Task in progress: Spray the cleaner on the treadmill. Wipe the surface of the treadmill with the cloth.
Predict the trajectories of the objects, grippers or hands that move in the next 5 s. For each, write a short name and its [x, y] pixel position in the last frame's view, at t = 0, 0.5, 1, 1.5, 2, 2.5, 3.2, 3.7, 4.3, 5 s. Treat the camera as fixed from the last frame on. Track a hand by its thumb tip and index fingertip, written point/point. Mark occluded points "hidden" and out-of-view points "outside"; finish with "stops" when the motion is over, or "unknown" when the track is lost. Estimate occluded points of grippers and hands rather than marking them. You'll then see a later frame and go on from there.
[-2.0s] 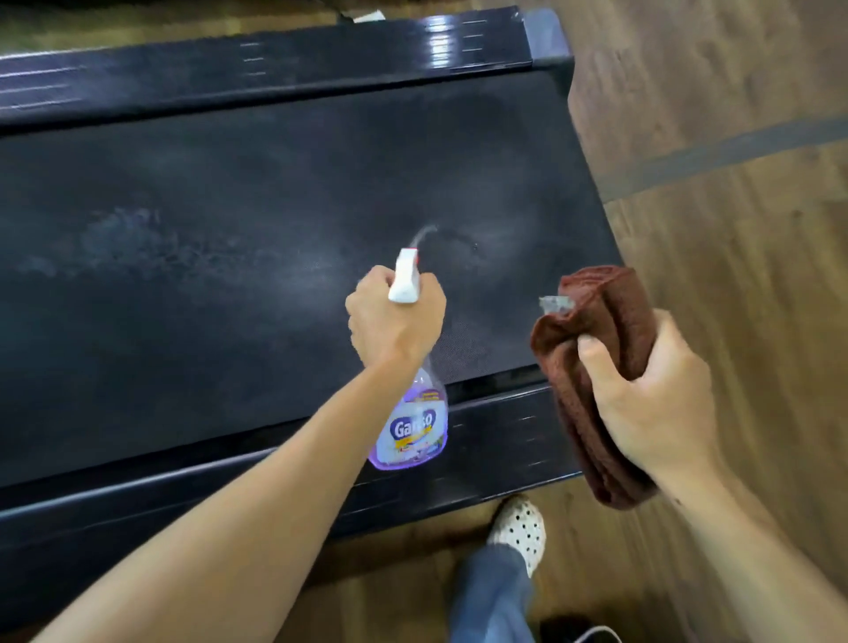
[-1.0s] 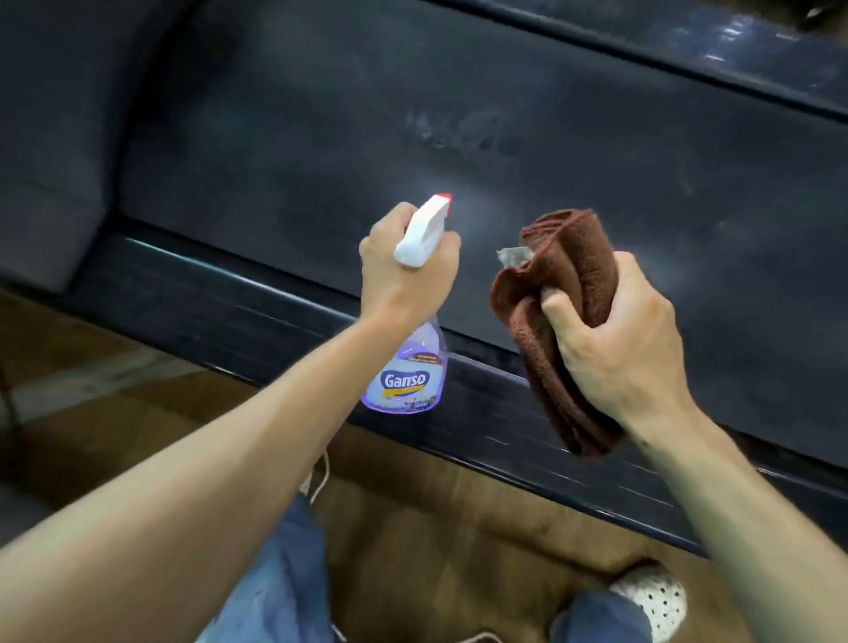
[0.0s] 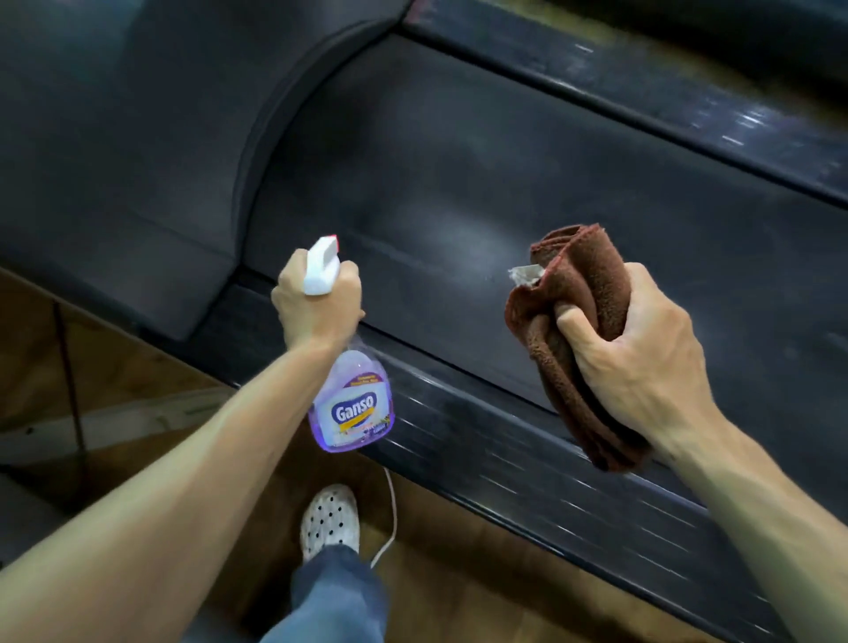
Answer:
purple Ganso spray bottle: [347, 374] [462, 296] [470, 299] [339, 372] [217, 390] [193, 343] [197, 322] stops
brown cloth: [572, 331] [595, 292] [588, 306] [611, 389] [433, 419] [287, 336] [306, 331] [362, 348] [479, 341] [454, 315]
left hand: [345, 263]/[344, 259] [497, 221]/[490, 229] [510, 216]/[504, 235] [364, 192]/[352, 255] [150, 253]/[140, 299] [144, 268]/[128, 289] [172, 259]/[146, 261] [177, 291]/[43, 236] [471, 318]/[467, 315] [403, 291]/[384, 297]
right hand: [560, 300]/[585, 292] [583, 268]/[604, 259] [580, 283]/[607, 269] [595, 347]/[681, 340] [379, 382]/[475, 357] [249, 315]/[288, 296] [276, 314]/[307, 294] [336, 324]/[369, 310] [462, 314]/[498, 303] [436, 309]/[471, 275]

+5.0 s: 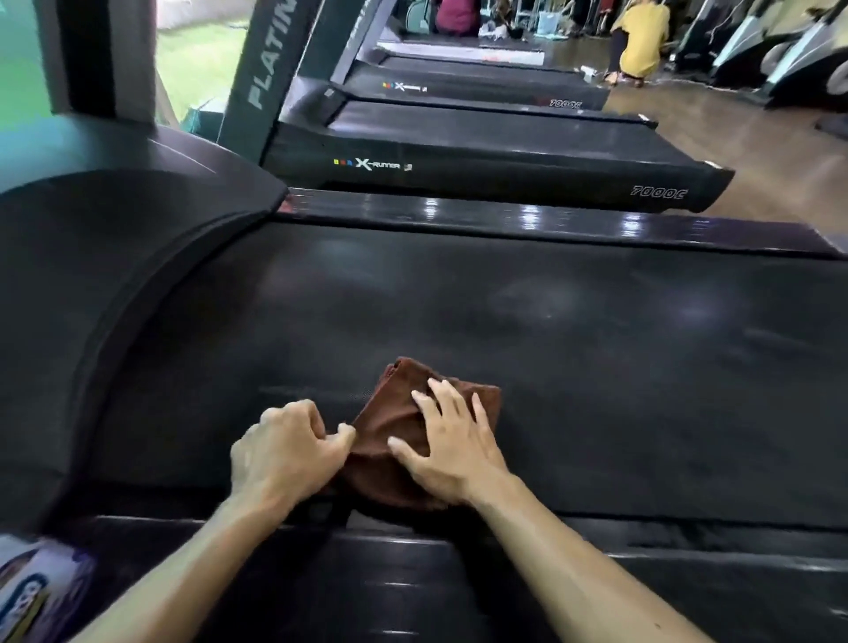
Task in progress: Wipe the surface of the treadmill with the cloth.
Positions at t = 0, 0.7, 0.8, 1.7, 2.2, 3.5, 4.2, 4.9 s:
brown cloth: [417, 435] [406, 446] [445, 426] [441, 448] [442, 449] [434, 453] [479, 395] [359, 398]
left hand: [343, 426]/[319, 443] [270, 444]/[227, 397] [270, 444]/[228, 396] [257, 448]/[230, 401] stops
right hand: [392, 436]/[419, 383] [352, 451]/[372, 391] [396, 422]/[421, 373] [387, 444]/[409, 390] [386, 446]/[411, 391] [376, 463]/[403, 402] [423, 374]/[467, 349] [301, 406]/[333, 359]

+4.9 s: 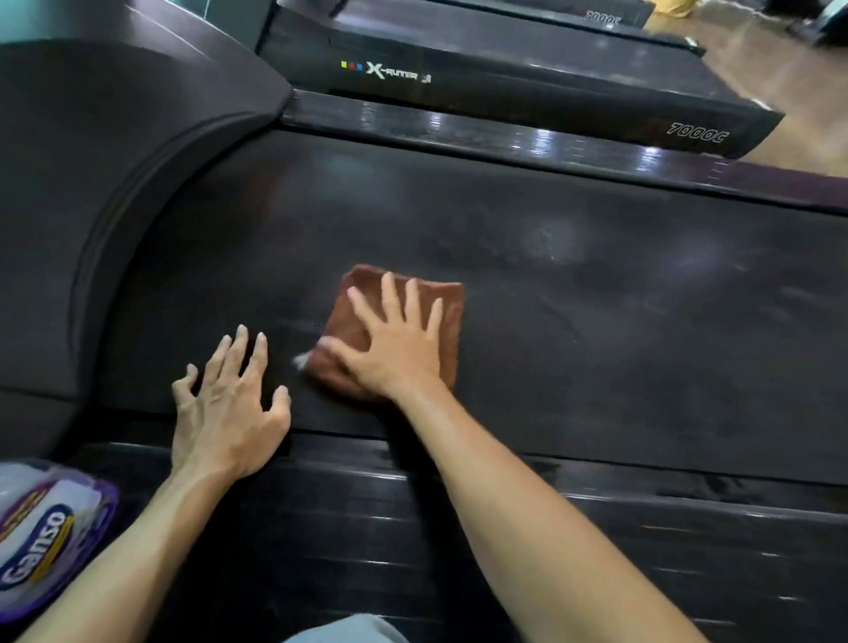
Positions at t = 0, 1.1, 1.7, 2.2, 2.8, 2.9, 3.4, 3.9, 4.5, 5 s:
brown cloth: [387, 334] [398, 326] [407, 360] [426, 338] [388, 355] [423, 392] [370, 365] [393, 327] [367, 322] [400, 302]
right hand: [328, 339]/[358, 290] [337, 332]/[366, 286] [346, 370]/[369, 313] [365, 342]/[396, 294] [324, 362]/[354, 309] [359, 406]/[383, 343] [299, 381]/[325, 323] [329, 337]/[359, 289] [308, 336]/[329, 288] [340, 306]/[367, 267]

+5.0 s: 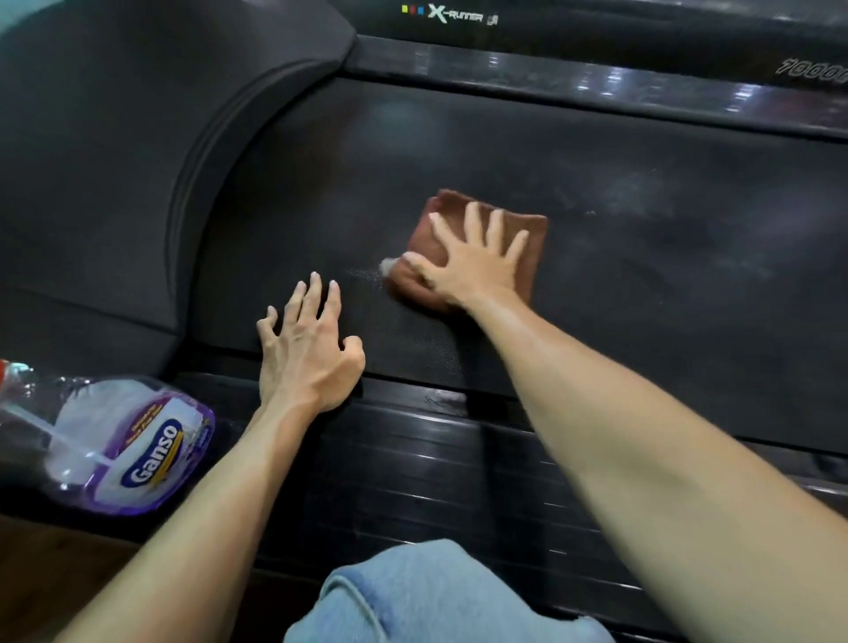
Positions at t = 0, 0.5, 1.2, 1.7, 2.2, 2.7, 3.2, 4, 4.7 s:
brown cloth: [470, 255] [528, 270] [460, 290] [454, 318] [315, 282] [285, 278] [340, 249] [277, 279] [299, 273]
left hand: [346, 335]/[329, 279] [346, 335]/[331, 279] [344, 330]/[328, 280] [464, 311]/[462, 266] [366, 275]/[346, 240] [334, 265]/[300, 234] [386, 243]/[361, 207] [327, 266]/[287, 237] [358, 268]/[318, 236]
right hand: [410, 257]/[436, 218] [467, 260]/[504, 230] [401, 292]/[420, 244] [559, 287]/[557, 259] [547, 298]/[552, 269] stops

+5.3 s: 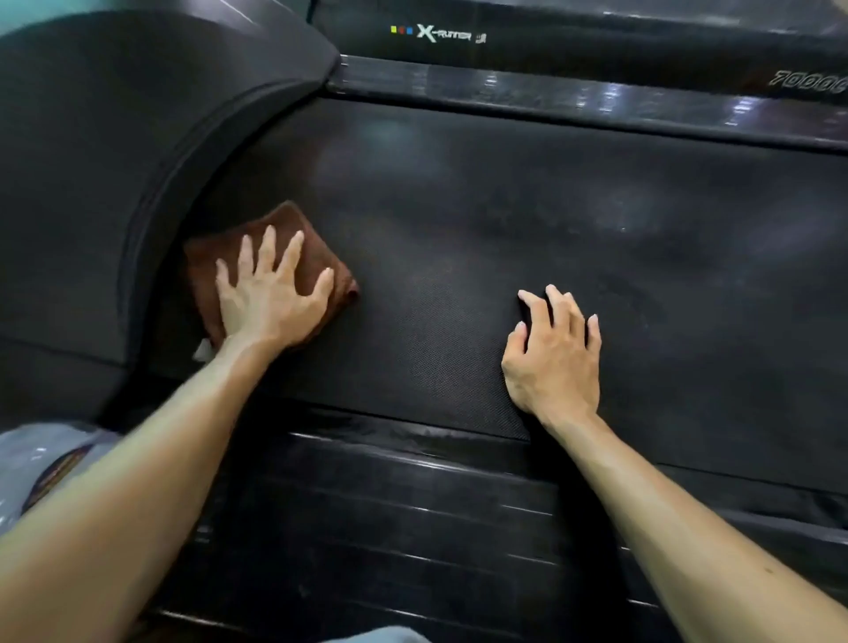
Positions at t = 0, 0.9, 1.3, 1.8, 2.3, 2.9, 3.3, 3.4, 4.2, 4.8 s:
brown cloth: [268, 278] [408, 336] [236, 314] [327, 255] [369, 333] [603, 354] [616, 398] [614, 396] [611, 323] [474, 221]
left hand: [326, 275]/[292, 240] [475, 347]/[450, 292] [296, 306]/[250, 272] [386, 258]/[353, 221] [345, 315]/[334, 267] [601, 343]/[588, 292] [522, 359]/[536, 302] [469, 342]/[468, 287] [411, 312]/[395, 261] [369, 264]/[333, 220]
right hand: [523, 326]/[530, 293] [525, 326]/[533, 291] [525, 325]/[532, 292] [525, 325]/[533, 291] [409, 285]/[407, 245] [650, 330]/[662, 294] [593, 361]/[658, 330] [578, 366]/[657, 334] [582, 293]/[643, 271] [427, 226]/[463, 195]

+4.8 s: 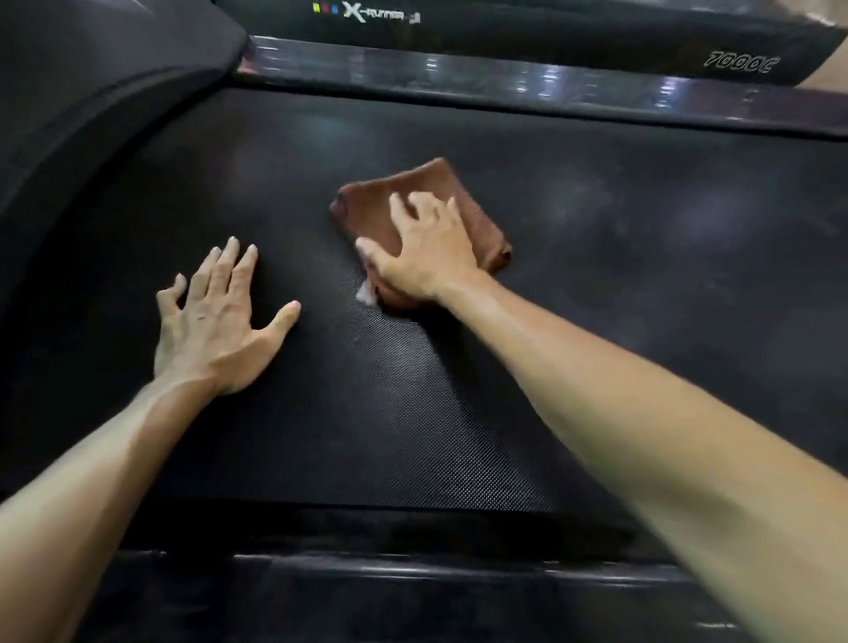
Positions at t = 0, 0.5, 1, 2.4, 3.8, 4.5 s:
brown cloth: [421, 232] [440, 183] [497, 172] [402, 228] [279, 153] [210, 163]
left hand: [296, 297]/[246, 243] [293, 297]/[246, 241] [292, 298]/[246, 241] [296, 295]/[244, 242] [304, 182]/[299, 152] [237, 187]/[228, 162]
right hand: [365, 243]/[406, 202] [401, 192]/[412, 169] [459, 187]/[461, 162] [392, 272]/[376, 238] [460, 271]/[481, 227] [458, 268]/[480, 224]

